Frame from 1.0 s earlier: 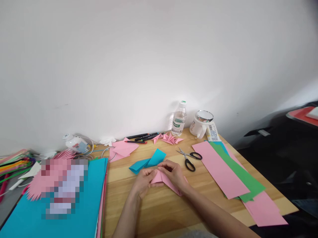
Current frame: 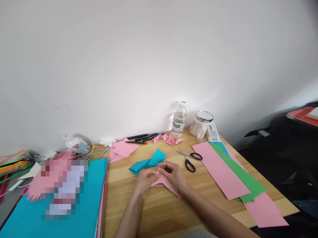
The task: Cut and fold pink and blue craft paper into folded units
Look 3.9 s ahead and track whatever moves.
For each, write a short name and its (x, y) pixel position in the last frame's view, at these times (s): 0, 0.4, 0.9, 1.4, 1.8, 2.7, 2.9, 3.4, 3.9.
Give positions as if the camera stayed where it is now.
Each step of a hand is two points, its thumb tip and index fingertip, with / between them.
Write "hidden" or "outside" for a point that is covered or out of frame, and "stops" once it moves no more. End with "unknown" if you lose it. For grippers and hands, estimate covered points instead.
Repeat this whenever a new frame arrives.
pink folded paper strip: (167, 183) (168, 184) (167, 183) (168, 185) (169, 184) (171, 180) (172, 178) (172, 178) (170, 187)
left hand: (163, 174)/(162, 176) (163, 175)/(161, 177) (163, 176)/(161, 177) (165, 175)/(161, 178) (164, 173)/(161, 182) (162, 171)/(164, 177) (162, 171)/(166, 175) (160, 170)/(165, 173) (168, 180)/(166, 182)
right hand: (158, 169)/(158, 168) (159, 169)/(159, 171) (160, 165)/(162, 173) (158, 168)/(161, 174) (159, 167)/(162, 173) (163, 163)/(165, 169) (164, 161)/(168, 168) (163, 162)/(167, 168) (158, 170)/(162, 175)

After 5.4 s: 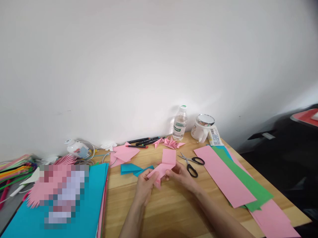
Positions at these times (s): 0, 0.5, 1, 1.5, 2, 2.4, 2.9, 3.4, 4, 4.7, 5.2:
pink folded paper strip: (163, 169) (165, 173) (165, 180) (168, 184) (172, 188) (171, 186) (174, 190) (174, 193) stops
left hand: (159, 172)/(159, 175) (163, 177)/(165, 175) (157, 171)/(157, 164) (159, 174)/(160, 169) (157, 179)/(166, 174) (163, 177)/(164, 172) (167, 182)/(166, 183) (166, 180)/(165, 186) (168, 182)/(164, 188) (166, 181)/(166, 189) (168, 184)/(167, 191)
right hand: (167, 172)/(162, 166) (165, 168)/(165, 173) (163, 171)/(165, 178) (162, 171)/(171, 179) (165, 170)/(166, 178) (163, 168)/(163, 175) (162, 174)/(163, 180) (163, 176)/(163, 183) (163, 178)/(165, 186) (162, 179)/(165, 186) (162, 180)/(167, 188)

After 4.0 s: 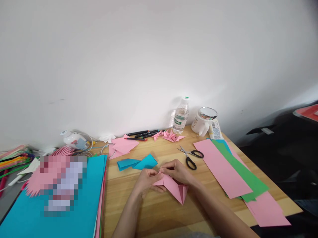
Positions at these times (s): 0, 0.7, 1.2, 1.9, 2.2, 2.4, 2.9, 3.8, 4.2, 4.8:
pink folded paper strip: (171, 186) (172, 185) (173, 185) (175, 180) (175, 180) (175, 179) (175, 180) (181, 174) (169, 188) (167, 189)
left hand: (166, 174)/(162, 180) (164, 174)/(164, 181) (166, 176)/(165, 183) (164, 172)/(165, 180) (164, 173)/(162, 181) (160, 167)/(160, 178) (163, 171)/(164, 179) (161, 169)/(161, 175) (164, 171)/(165, 176) (164, 172)/(164, 179)
right hand: (161, 170)/(163, 178) (160, 171)/(162, 178) (160, 172)/(165, 179) (164, 167)/(167, 171) (164, 166)/(167, 170) (165, 165)/(168, 169) (164, 165)/(167, 169) (159, 174)/(163, 181) (162, 168)/(165, 171) (162, 167)/(163, 168)

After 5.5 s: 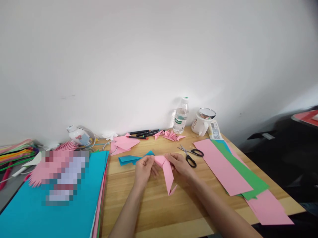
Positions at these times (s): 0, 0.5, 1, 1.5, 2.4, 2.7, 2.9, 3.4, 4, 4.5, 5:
pink folded paper strip: (167, 172) (164, 164) (163, 159) (162, 159) (162, 150) stops
blue folded paper strip: (136, 159) (139, 159) (139, 160) (133, 163) (154, 151) (146, 151) (143, 151) (146, 157) (143, 156) (145, 156) (147, 155)
left hand: (155, 156)/(156, 163) (142, 158)/(140, 151) (139, 159)/(140, 152) (134, 155)/(133, 152) (147, 152)/(153, 159) (152, 148)/(155, 151) (150, 148)/(152, 149) (156, 155)/(155, 156) (152, 153)/(151, 155) (154, 154)/(153, 156) (156, 154)/(153, 155)
right hand: (165, 154)/(171, 165) (170, 149)/(171, 155) (172, 148)/(172, 151) (173, 148)/(173, 151) (161, 155)/(161, 157) (161, 157)/(159, 156) (162, 155)/(162, 155) (163, 154)/(167, 158) (164, 155)/(162, 154) (164, 155)/(161, 153) (164, 154)/(164, 159)

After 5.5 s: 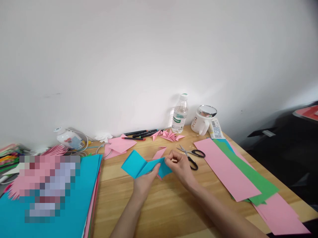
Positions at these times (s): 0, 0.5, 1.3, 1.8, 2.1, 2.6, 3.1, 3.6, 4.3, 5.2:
blue folded paper strip: (147, 167) (139, 166) (142, 163) (143, 163) (144, 160) (149, 146) (150, 147) (149, 148) (150, 146) (150, 149)
right hand: (165, 160)/(170, 165) (162, 157)/(162, 163) (163, 166)/(161, 163) (164, 165)/(166, 166) (164, 160)/(166, 163) (164, 156)/(165, 155) (162, 159)/(162, 157) (162, 158)/(162, 158) (161, 159)/(162, 156) (162, 159)/(164, 158)

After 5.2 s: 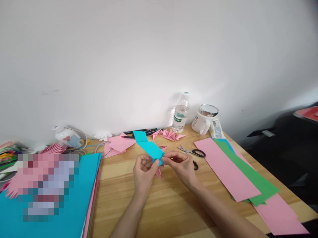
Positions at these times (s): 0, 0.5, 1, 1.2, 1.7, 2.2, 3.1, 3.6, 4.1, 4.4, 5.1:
blue folded paper strip: (150, 148) (149, 154) (150, 151) (150, 151) (148, 155) (145, 154) (143, 154) (142, 155) (140, 155) (142, 154) (145, 154)
left hand: (159, 161)/(154, 160) (158, 160)/(157, 166) (161, 163)/(158, 166) (162, 163)/(159, 166) (160, 162)/(158, 167) (156, 160)/(155, 163) (154, 160)/(154, 163) (154, 159)/(151, 165) (153, 158)/(150, 168) (153, 159)/(151, 166) (155, 161)/(156, 162)
right hand: (162, 159)/(164, 158) (160, 164)/(162, 158) (162, 162)/(162, 156) (162, 161)/(163, 156) (161, 165)/(163, 160) (161, 164)/(161, 157) (157, 164)/(161, 170) (153, 169)/(154, 176) (151, 171)/(154, 175) (151, 178)/(155, 178) (160, 162)/(161, 164)

